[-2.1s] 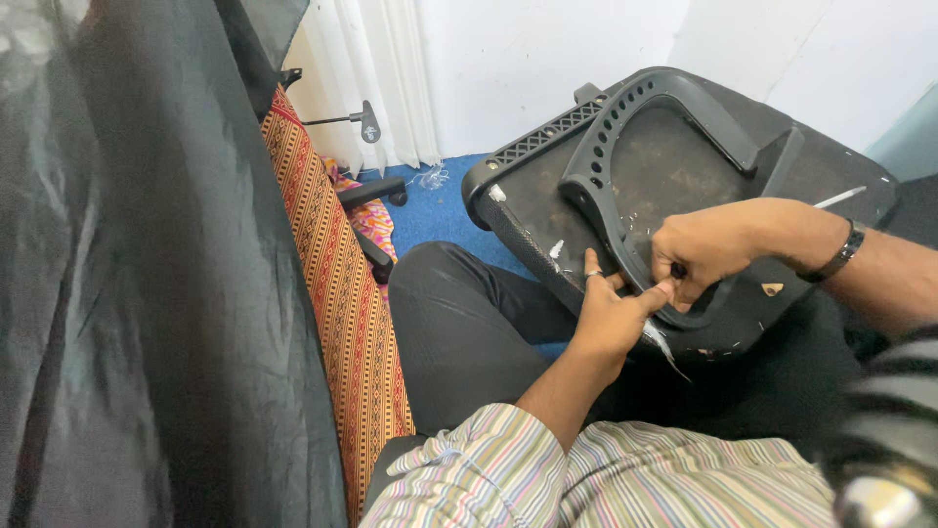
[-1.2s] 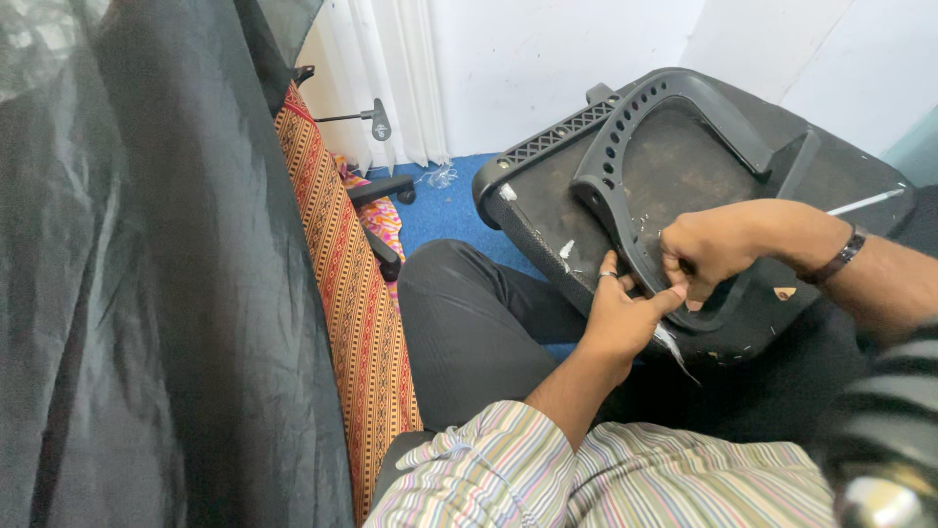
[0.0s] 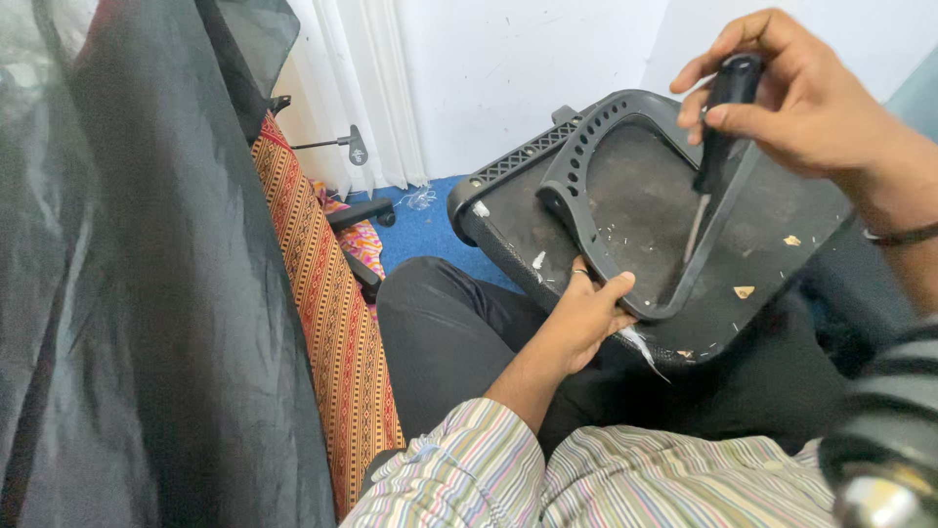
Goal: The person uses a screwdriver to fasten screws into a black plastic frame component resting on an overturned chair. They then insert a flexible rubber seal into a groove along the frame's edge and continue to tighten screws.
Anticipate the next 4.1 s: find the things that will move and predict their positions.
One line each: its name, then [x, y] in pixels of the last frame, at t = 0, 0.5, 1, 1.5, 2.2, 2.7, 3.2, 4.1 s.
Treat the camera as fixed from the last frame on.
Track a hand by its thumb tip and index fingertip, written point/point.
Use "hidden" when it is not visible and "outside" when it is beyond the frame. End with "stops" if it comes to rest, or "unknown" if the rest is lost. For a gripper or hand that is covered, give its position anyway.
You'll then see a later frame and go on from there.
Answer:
black-handled screwdriver: [714, 161] [681, 215] [677, 212] [673, 217] [671, 218] [671, 221] [667, 227] [670, 231]
right hand: [716, 114]/[709, 57] [685, 204]/[677, 143] [680, 206]/[678, 131] [678, 210]/[670, 138] [675, 212]/[668, 144] [675, 214]/[668, 146] [667, 230]/[665, 164] [688, 187]/[660, 166]

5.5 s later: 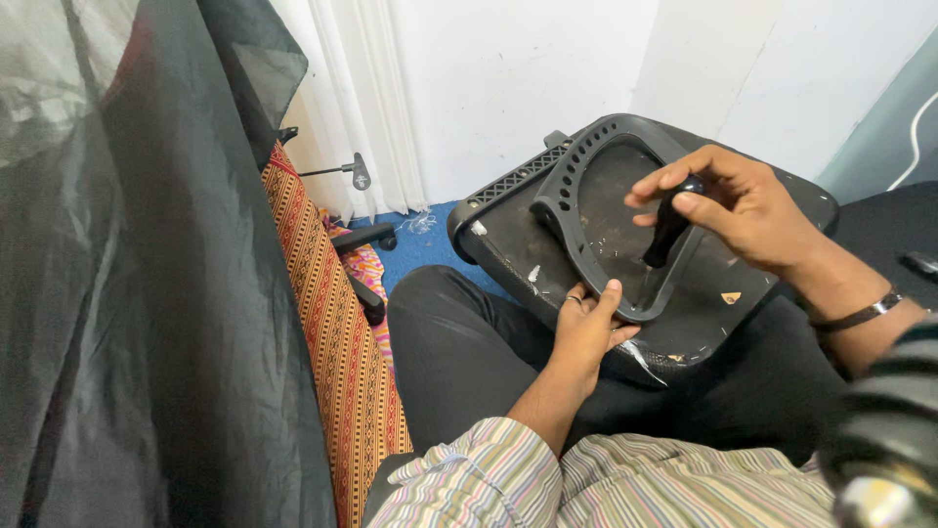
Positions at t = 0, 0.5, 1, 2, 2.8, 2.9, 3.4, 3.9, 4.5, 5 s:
black-handled screwdriver: [663, 242] [649, 247] [652, 242] [650, 241] [646, 245] [645, 244] [643, 238] [636, 248] [719, 147] [774, 211]
left hand: [613, 284]/[607, 281] [613, 284]/[609, 281] [609, 285]/[601, 283] [589, 277]/[608, 284] [590, 278]/[606, 286] [590, 278]/[608, 285] [589, 278]/[606, 285] [588, 275]/[605, 283] [589, 268]/[606, 279] [581, 249]/[618, 278]
right hand: [678, 203]/[663, 185] [668, 228]/[646, 193] [653, 226]/[657, 180] [646, 235]/[642, 175] [659, 237]/[630, 185] [651, 241]/[630, 188] [654, 221]/[641, 173] [648, 242]/[629, 188] [741, 123]/[765, 58] [662, 221]/[651, 213]

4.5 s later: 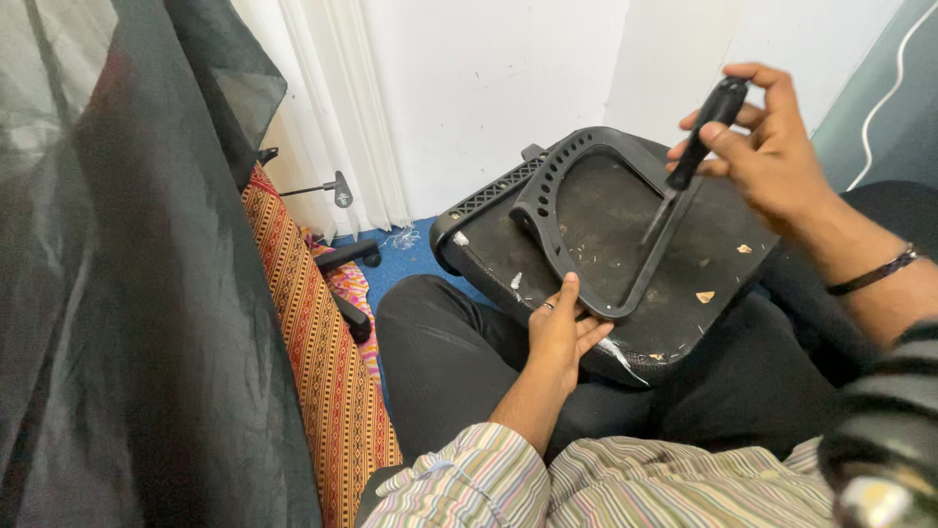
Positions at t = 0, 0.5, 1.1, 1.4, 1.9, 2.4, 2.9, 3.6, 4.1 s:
black-handled screwdriver: [690, 158] [746, 218] [698, 235] [696, 236] [682, 243] [689, 245] [690, 241] [689, 235] [694, 241]
black plastic armrest frame: [536, 213] [546, 217] [551, 225] stops
left hand: [571, 277]/[589, 287] [563, 258]/[601, 286] [571, 260]/[612, 285] stops
right hand: [710, 135]/[728, 74] [640, 229]/[630, 222] [606, 265]/[607, 259] [606, 266]/[602, 257] [610, 287]/[615, 274] [610, 284]/[608, 276] [615, 275]/[599, 265] [611, 284]/[606, 277] [612, 282]/[606, 280]

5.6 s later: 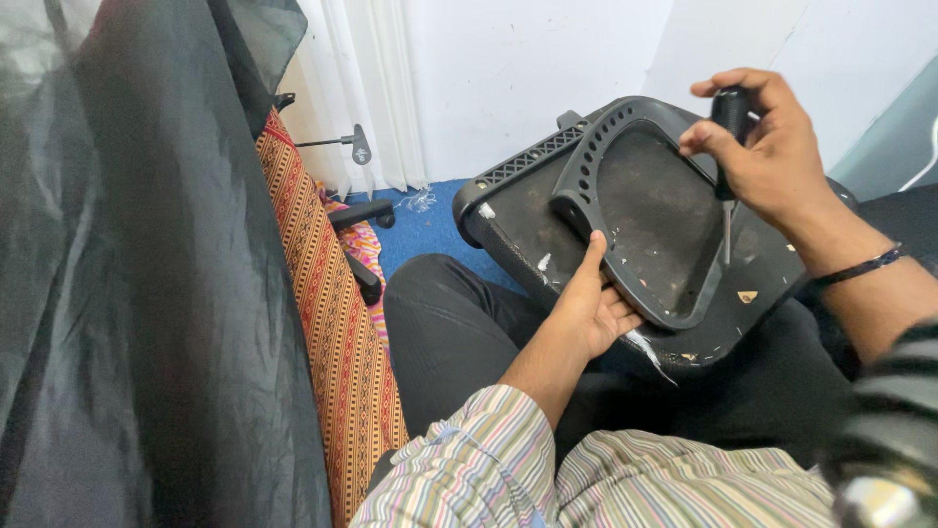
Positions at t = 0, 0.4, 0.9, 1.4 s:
black-handled screwdriver: [728, 173] [686, 190] [680, 179] [672, 182]
right hand: [698, 126]/[718, 82] [672, 173]/[701, 117] [687, 167]/[723, 96] [672, 175]/[701, 105]

